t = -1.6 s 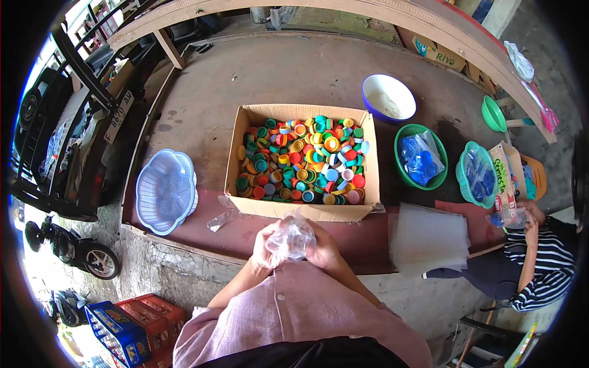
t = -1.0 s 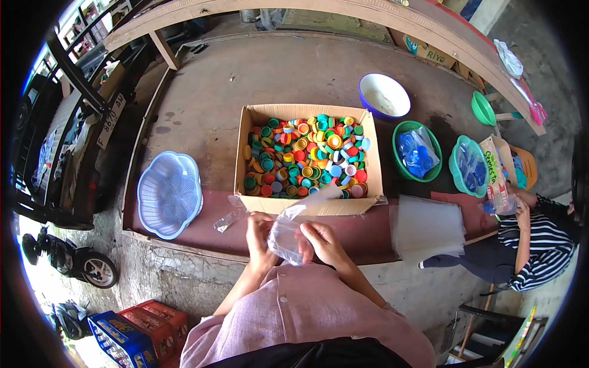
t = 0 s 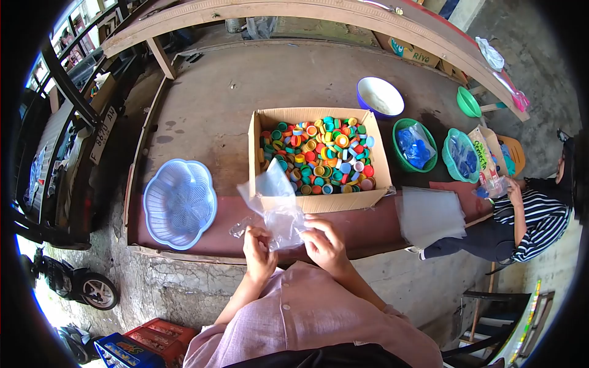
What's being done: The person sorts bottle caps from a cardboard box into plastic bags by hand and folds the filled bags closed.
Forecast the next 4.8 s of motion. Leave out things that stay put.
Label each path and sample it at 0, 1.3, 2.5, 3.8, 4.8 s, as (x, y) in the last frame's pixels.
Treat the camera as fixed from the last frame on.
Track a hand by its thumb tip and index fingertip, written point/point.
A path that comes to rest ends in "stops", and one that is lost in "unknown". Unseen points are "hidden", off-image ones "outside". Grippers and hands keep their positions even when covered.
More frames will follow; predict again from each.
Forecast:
clear plastic bag: (279, 216) (276, 236) (264, 216) (256, 211) (263, 214)
teal bottle cap: hidden hidden hidden (267, 179) (254, 222)
left hand: (268, 239)/(264, 231) (282, 245)/(280, 205) (274, 225)/(258, 190) (267, 220)/(250, 185) (271, 225)/(256, 189)
right hand: (307, 232)/(304, 231) (277, 245)/(267, 220) (272, 193)/(271, 180) (276, 175)/(275, 183) (282, 161)/(280, 155)

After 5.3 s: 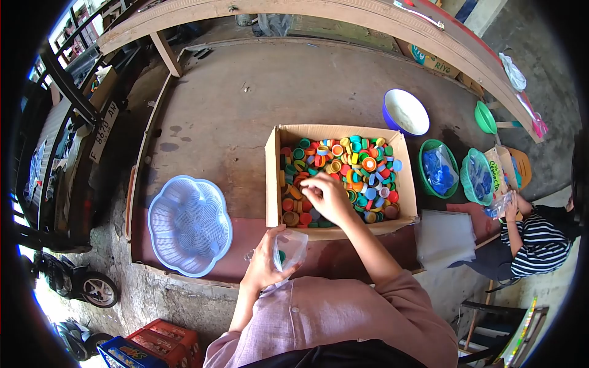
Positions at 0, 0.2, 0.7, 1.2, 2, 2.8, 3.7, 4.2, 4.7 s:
teal bottle cap: hidden hidden (291, 203) (283, 249) hidden hidden hidden hidden hidden
right hand: (305, 190)/(305, 183) (298, 173)/(297, 167) (299, 202)/(298, 207) (302, 145)/(304, 141) (291, 217)/(291, 201) (307, 179)/(301, 170) (360, 146)/(359, 147) (304, 227)/(297, 210) (350, 136)/(363, 142)

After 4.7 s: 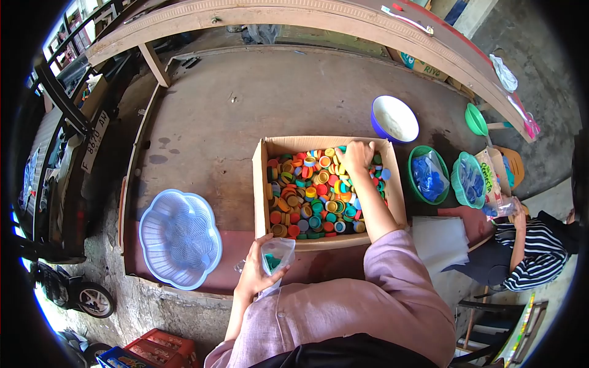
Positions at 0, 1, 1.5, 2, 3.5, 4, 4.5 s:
clear plastic bag: (276, 258) (277, 258) (275, 259) (277, 262) (290, 266) stops
left hand: (287, 267)/(269, 234) (286, 265)/(269, 234) (287, 268)/(268, 237) (286, 272)/(269, 240) (297, 276)/(283, 243) stops
right hand: (338, 146)/(351, 152) (387, 178)/(386, 168) (382, 186)/(381, 181) (376, 187)/(380, 184) (371, 204)/(367, 213) (351, 205)/(351, 201) (358, 205)/(359, 205)

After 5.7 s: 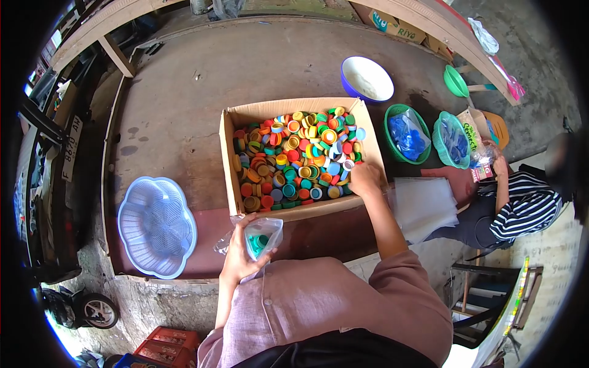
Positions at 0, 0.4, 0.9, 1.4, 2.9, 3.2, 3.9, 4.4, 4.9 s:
green bottle cap with white top: hidden hidden hidden hidden (291, 187) (299, 199) hidden hidden hidden
teal bottle cap: hidden hidden hidden hidden hidden hidden hidden (292, 178) (264, 242)
right hand: (354, 180)/(357, 177) (329, 184)/(325, 177) (311, 179)/(311, 176) (312, 179)/(307, 177) (293, 188)/(283, 179) (296, 202)/(292, 189) (293, 187)/(299, 180) (300, 175)/(297, 177) (276, 241)/(274, 235)

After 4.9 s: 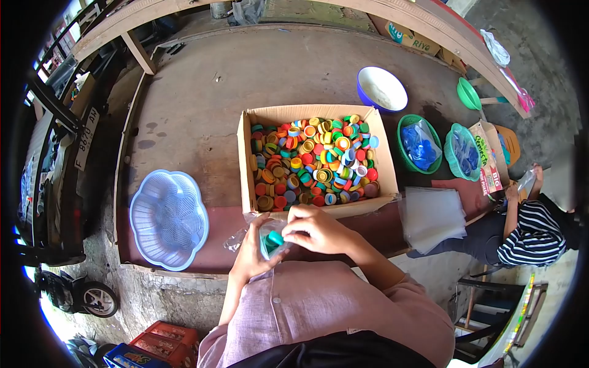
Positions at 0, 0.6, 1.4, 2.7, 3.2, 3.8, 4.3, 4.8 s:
teal bottle cap: hidden hidden hidden (316, 190) (315, 193) (313, 192) (316, 187) (283, 204)
right hand: (287, 237)/(285, 232) (306, 182)/(315, 173) (330, 180)/(322, 178) (319, 191)/(310, 177) (320, 186)/(310, 180) (318, 186)/(309, 180) (315, 184)/(307, 172) (283, 212)/(278, 193)

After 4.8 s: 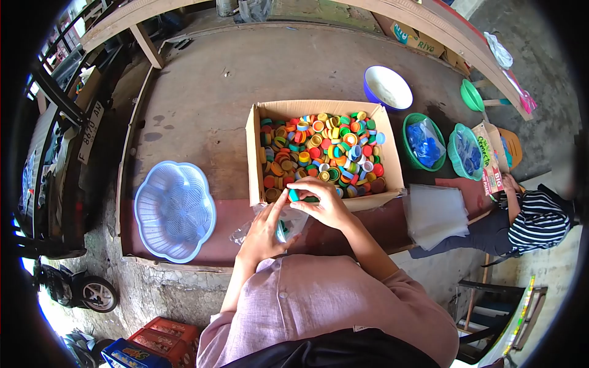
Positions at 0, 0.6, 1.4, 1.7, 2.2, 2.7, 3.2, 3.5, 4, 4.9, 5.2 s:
clear plastic bag: (287, 225) (286, 221) (281, 229) (282, 229) (284, 228) (281, 231) (278, 233) (284, 228) stops
teal bottle cap: (294, 195) (293, 179) hidden hidden hidden hidden hidden hidden hidden hidden hidden
left hand: (297, 234)/(283, 187) (297, 227)/(271, 183) (290, 240)/(262, 194) unknown
right hand: (293, 202)/(289, 183) (290, 187)/(291, 169) (317, 182)/(318, 173) (341, 157)/(340, 141) (337, 158)/(337, 144) (335, 157)/(332, 142) (281, 239)/(280, 220) (314, 178)/(311, 173) (303, 169)/(305, 167) (321, 144)/(327, 130) (319, 196)/(311, 193)

